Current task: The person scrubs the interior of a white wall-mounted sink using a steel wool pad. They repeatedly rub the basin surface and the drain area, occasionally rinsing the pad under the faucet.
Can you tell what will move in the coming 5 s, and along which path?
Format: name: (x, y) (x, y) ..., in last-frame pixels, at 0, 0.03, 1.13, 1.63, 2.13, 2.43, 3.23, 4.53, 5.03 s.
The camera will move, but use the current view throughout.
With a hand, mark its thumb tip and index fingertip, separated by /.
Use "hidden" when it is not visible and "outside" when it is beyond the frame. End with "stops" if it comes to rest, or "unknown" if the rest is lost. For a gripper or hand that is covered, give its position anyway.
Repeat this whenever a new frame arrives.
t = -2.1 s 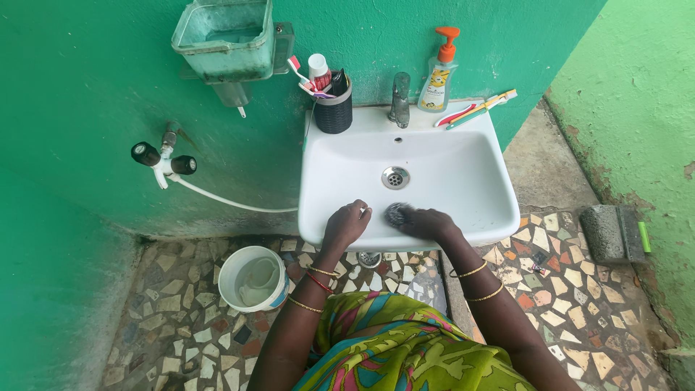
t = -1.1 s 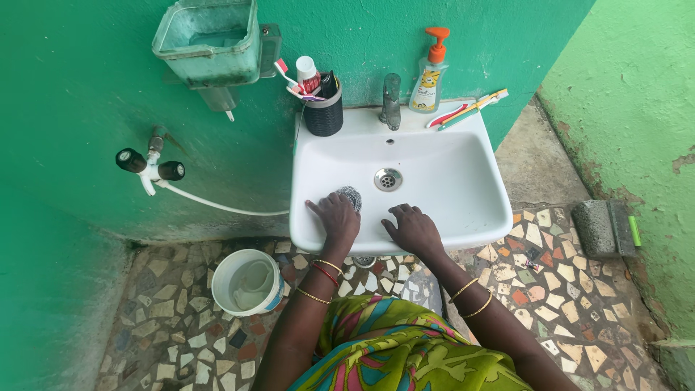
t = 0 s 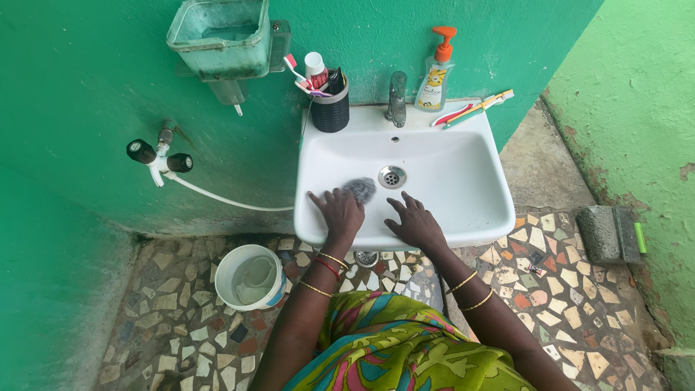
steel wool pad: (359, 190) (349, 183) (384, 213) (366, 201) (368, 194) (386, 216) (394, 217) (393, 207) (394, 205)
left hand: (359, 205)/(347, 201) (359, 206)/(345, 198) (383, 226)/(385, 206) (375, 212)/(368, 197) (369, 209)/(366, 196) (380, 211)/(379, 208) (368, 218)/(368, 203) (343, 211)/(342, 207) (341, 210)/(340, 207)
right hand: (387, 223)/(392, 197) (387, 222)/(392, 197) (394, 219)/(390, 212) (399, 215)/(397, 212) (394, 217)/(395, 203) (382, 225)/(385, 203) (393, 224)/(395, 215) (391, 222)/(398, 204) (390, 218)/(399, 201)

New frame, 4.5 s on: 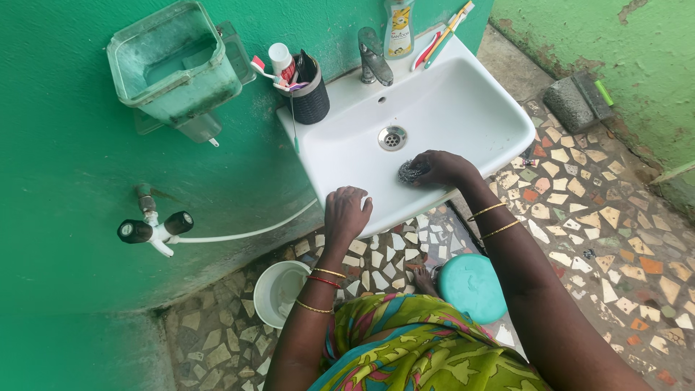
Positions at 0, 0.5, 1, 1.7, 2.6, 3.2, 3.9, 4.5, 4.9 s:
steel wool pad: (412, 172) (412, 169) (413, 171) (445, 98) (410, 182) (348, 154) (376, 209) (377, 202) (378, 200)
left hand: (369, 199)/(364, 195) (367, 199)/(362, 196) (369, 201)/(362, 196) (370, 199)/(363, 194) (365, 197)/(358, 190) (355, 197)/(338, 184) (357, 200)/(338, 195) (356, 200)/(342, 196) (357, 198)/(344, 195)
right hand: (417, 187)/(414, 166) (415, 184)/(415, 163) (414, 181)/(415, 166) (452, 107)/(447, 103) (417, 188)/(412, 179) (362, 171)/(345, 149) (386, 206)/(383, 196) stops

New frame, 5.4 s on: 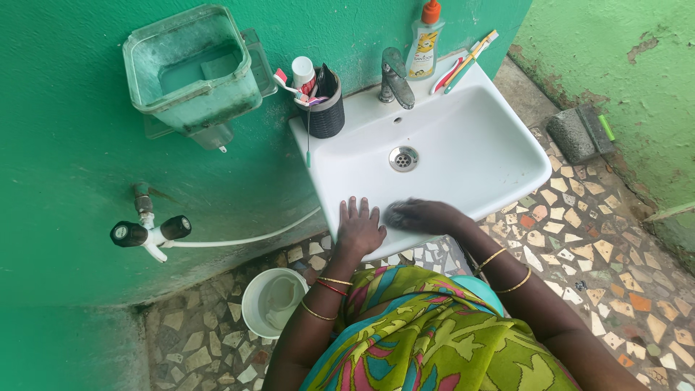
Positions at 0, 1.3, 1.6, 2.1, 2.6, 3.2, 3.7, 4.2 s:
steel wool pad: (396, 215) (361, 168) (385, 176) (412, 200) (474, 116) (426, 186) (409, 193) (417, 209)
left hand: (383, 228)/(373, 207) (366, 191)/(368, 166) (382, 195)/(385, 172) (398, 220)/(389, 195) (395, 216)/(393, 201) (395, 216)/(391, 200) (404, 214)/(396, 187) (412, 220)/(426, 203)
right hand: (405, 221)/(401, 205) (423, 211)/(428, 202) (424, 210)/(429, 203) (420, 218)/(413, 206) (462, 160)/(462, 130) (434, 196)/(425, 190) (418, 218)/(409, 198) (443, 191)/(444, 188)

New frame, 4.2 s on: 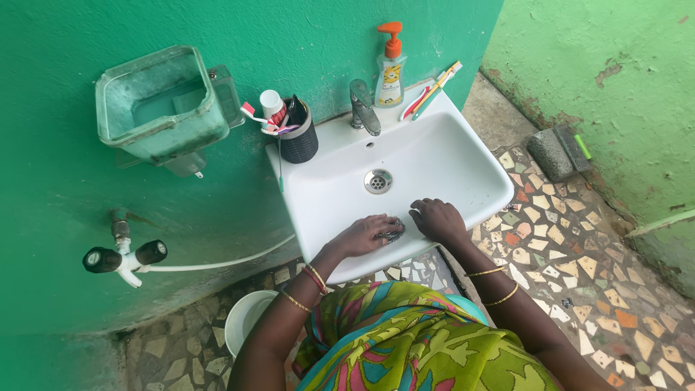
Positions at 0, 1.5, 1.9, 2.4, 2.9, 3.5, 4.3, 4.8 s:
steel wool pad: (389, 230) (361, 201) (368, 186) (368, 229) (379, 235) (424, 204) (417, 178) (396, 220)
left hand: (385, 241)/(398, 224) (355, 222)/(351, 208) (361, 226)/(360, 216) (348, 199)/(336, 192) (365, 228)/(346, 201) stops
right hand: (412, 212)/(415, 209) (410, 217)/(416, 214) (389, 204)/(391, 192) (373, 251)/(363, 236) (386, 245)/(381, 240) (412, 225)/(413, 218) (412, 203)/(410, 183) (403, 230)/(400, 227)

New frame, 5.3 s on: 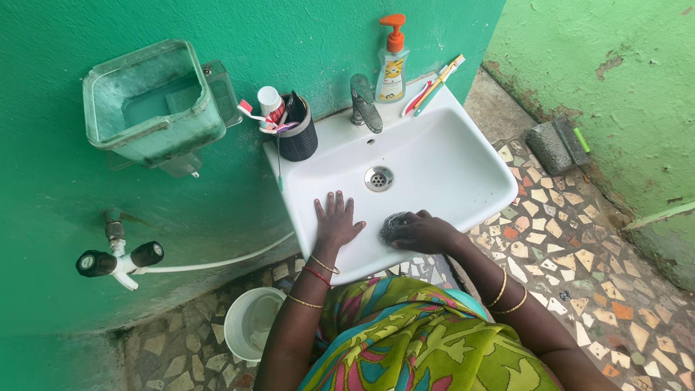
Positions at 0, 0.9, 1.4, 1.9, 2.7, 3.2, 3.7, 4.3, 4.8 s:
steel wool pad: (396, 229) (372, 222) (368, 220) (327, 201) (326, 233) (355, 247) (390, 223) (381, 203) (384, 170)
left hand: (364, 222)/(349, 198) (382, 229)/(379, 200) (380, 234)/(377, 206) (365, 224)/(358, 195) (337, 242)/(336, 222) (366, 257)/(358, 236) (378, 185)/(371, 156) (390, 81)/(371, 73) (395, 66)/(370, 75)
right hand: (400, 239)/(398, 231) (416, 211)/(423, 213) (417, 210)/(425, 212) (416, 212)/(424, 213) (415, 214)/(423, 214) (413, 213)/(421, 213) (400, 212)/(400, 201) (387, 216)/(384, 193) (388, 157)/(380, 155)

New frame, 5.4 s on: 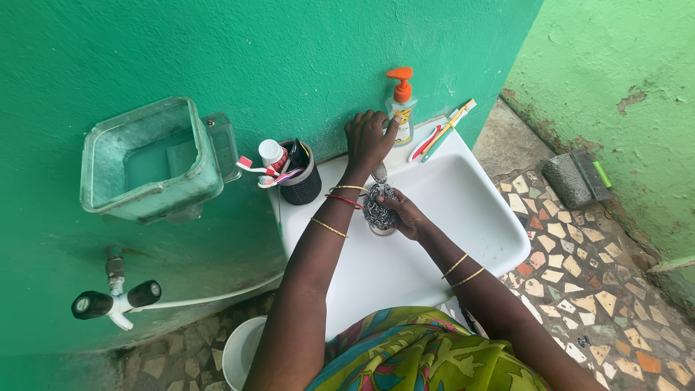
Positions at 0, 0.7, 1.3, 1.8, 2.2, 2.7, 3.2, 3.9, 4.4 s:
steel wool pad: (379, 206) (380, 202) (385, 202) (426, 189) (401, 247) (420, 231) (406, 254) (347, 285) (371, 295)
chrome faucet lever handle: (368, 132) (368, 132) (368, 132) (368, 132) (368, 132) (383, 118) (363, 140) stops
left hand: (396, 121)/(386, 121) (370, 185)/(378, 185) (367, 185)/(380, 184) (381, 190)/(396, 194) (363, 191)/(363, 181) (401, 124)/(387, 123) (387, 159)/(376, 171) (322, 287)/(311, 264) (326, 287)/(307, 266)
right hand: (381, 195)/(377, 191) (396, 191)/(387, 182) (391, 192)/(404, 189) (426, 209)/(423, 184) (413, 257)/(394, 236) (424, 249)/(410, 224) (407, 267)/(398, 240) (361, 299)/(334, 279) (378, 303)/(364, 279)

